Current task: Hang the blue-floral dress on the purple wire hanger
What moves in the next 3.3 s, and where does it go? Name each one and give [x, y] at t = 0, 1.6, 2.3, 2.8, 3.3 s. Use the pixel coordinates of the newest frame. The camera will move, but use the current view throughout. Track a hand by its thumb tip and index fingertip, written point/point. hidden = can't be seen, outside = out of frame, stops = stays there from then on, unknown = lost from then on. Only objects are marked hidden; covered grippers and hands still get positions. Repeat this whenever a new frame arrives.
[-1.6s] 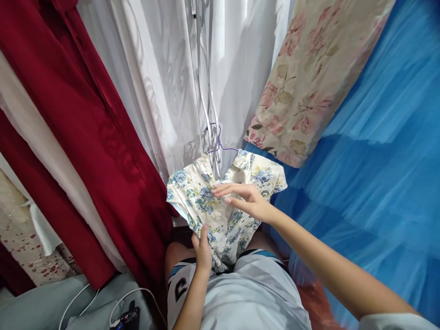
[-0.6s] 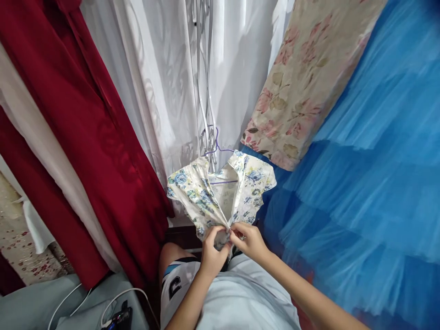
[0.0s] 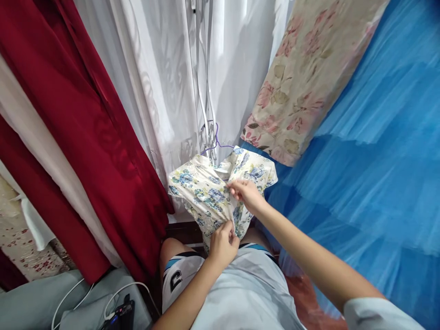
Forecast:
blue-floral dress: [220, 200] [229, 209] [251, 244] [265, 247] [217, 213]
left hand: [233, 239]/[236, 238] [188, 196]/[190, 199] [246, 209]/[250, 209] [227, 225]/[215, 231] [175, 192]/[173, 193]
right hand: [228, 186]/[230, 192] [257, 199]/[258, 207] [250, 245]/[228, 223] unknown

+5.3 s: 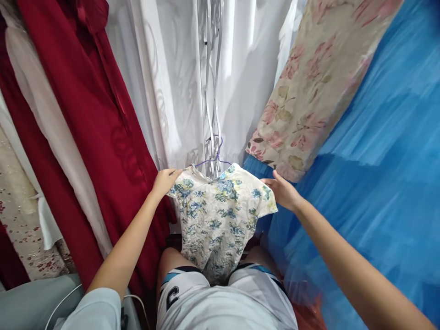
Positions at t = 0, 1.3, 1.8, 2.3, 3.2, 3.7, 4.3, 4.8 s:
blue-floral dress: [219, 215] hidden hidden [209, 222] [210, 217] [210, 213] [213, 216] [209, 204]
right hand: [262, 175]/[252, 187] [279, 276]/[264, 273] [228, 236]/[226, 238] [214, 238]/[217, 246] [223, 242]/[228, 252] [218, 181]/[223, 190] [217, 175]/[217, 180] [213, 199]/[215, 202]

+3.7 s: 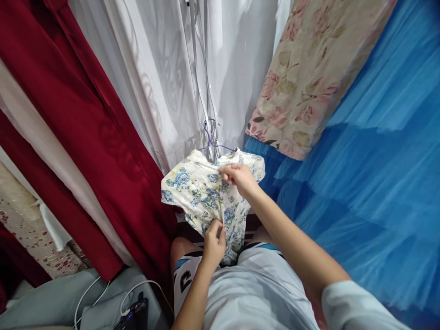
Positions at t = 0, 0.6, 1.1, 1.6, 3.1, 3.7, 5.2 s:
blue-floral dress: [213, 202] [217, 205] [212, 193] [236, 210] [217, 196] [225, 198] [222, 203]
left hand: [224, 229]/[225, 232] [213, 163]/[216, 162] [156, 160]/[168, 160] [227, 188]/[230, 191] [174, 154]/[177, 149] [188, 155]/[185, 160] unknown
right hand: [219, 168]/[225, 177] [217, 162]/[218, 167] [216, 187]/[217, 191] [233, 221]/[233, 217] [234, 154]/[232, 156] [256, 140]/[255, 149] [258, 174]/[254, 145]

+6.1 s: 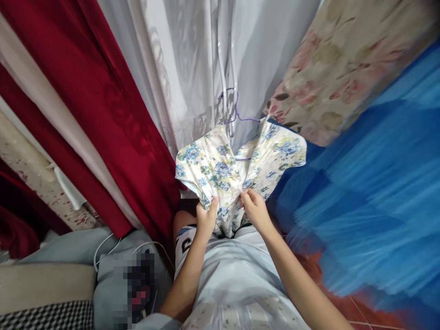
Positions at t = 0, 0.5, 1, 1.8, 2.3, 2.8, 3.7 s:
blue-floral dress: [232, 179] [243, 173] [240, 167] [239, 183] [243, 169] [254, 180] [251, 210]
left hand: [216, 199]/[211, 193] [238, 208]/[238, 204] [244, 211]/[243, 207] [246, 139]/[245, 142] [178, 156]/[180, 162] [233, 172]/[235, 175] [217, 199]/[212, 203]
right hand: [240, 193]/[242, 202] [236, 203]/[238, 207] [245, 140]/[241, 144] [244, 145]/[247, 155] [231, 174]/[236, 183] [272, 176]/[271, 181] [270, 190]/[273, 195]

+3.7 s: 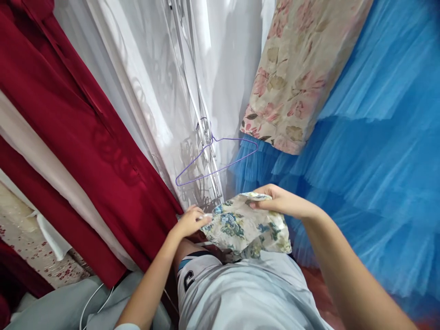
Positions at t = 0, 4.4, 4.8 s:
blue-floral dress: [244, 227] [209, 209] [214, 198]
left hand: [211, 220]/[207, 226] [171, 220]/[172, 217] [226, 223]/[227, 223]
right hand: [254, 206]/[259, 210] [229, 214]/[235, 223] [219, 214]/[224, 222]

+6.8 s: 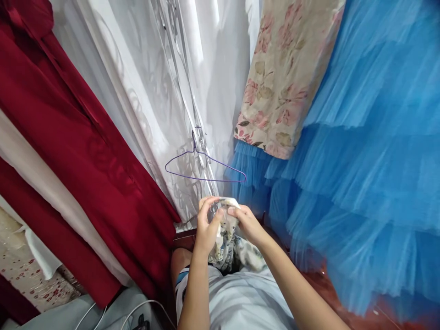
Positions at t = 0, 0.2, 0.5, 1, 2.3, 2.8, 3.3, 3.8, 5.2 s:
blue-floral dress: [229, 238] [242, 249] [271, 243] [270, 230] [216, 202] [215, 201] [164, 243] [211, 192] [224, 197]
purple wire hanger: [203, 166] [203, 166] [203, 166] [203, 166] [203, 166] [194, 151] [154, 188] [219, 148] [212, 164]
left hand: [222, 209]/[222, 201] [236, 223]/[238, 215] [247, 230]/[250, 243] [250, 212]/[249, 206] [175, 161]/[172, 155] [177, 159]/[175, 160] [172, 158]/[181, 162] [159, 176]/[178, 170] [217, 232]/[211, 223]
right hand: [227, 209]/[227, 216] [241, 211]/[234, 212] [270, 193]/[263, 196] [256, 185]/[261, 190] [224, 157]/[222, 159] [245, 142]/[242, 153] [215, 212]/[204, 174] [243, 171]/[240, 150] [227, 230]/[233, 234]

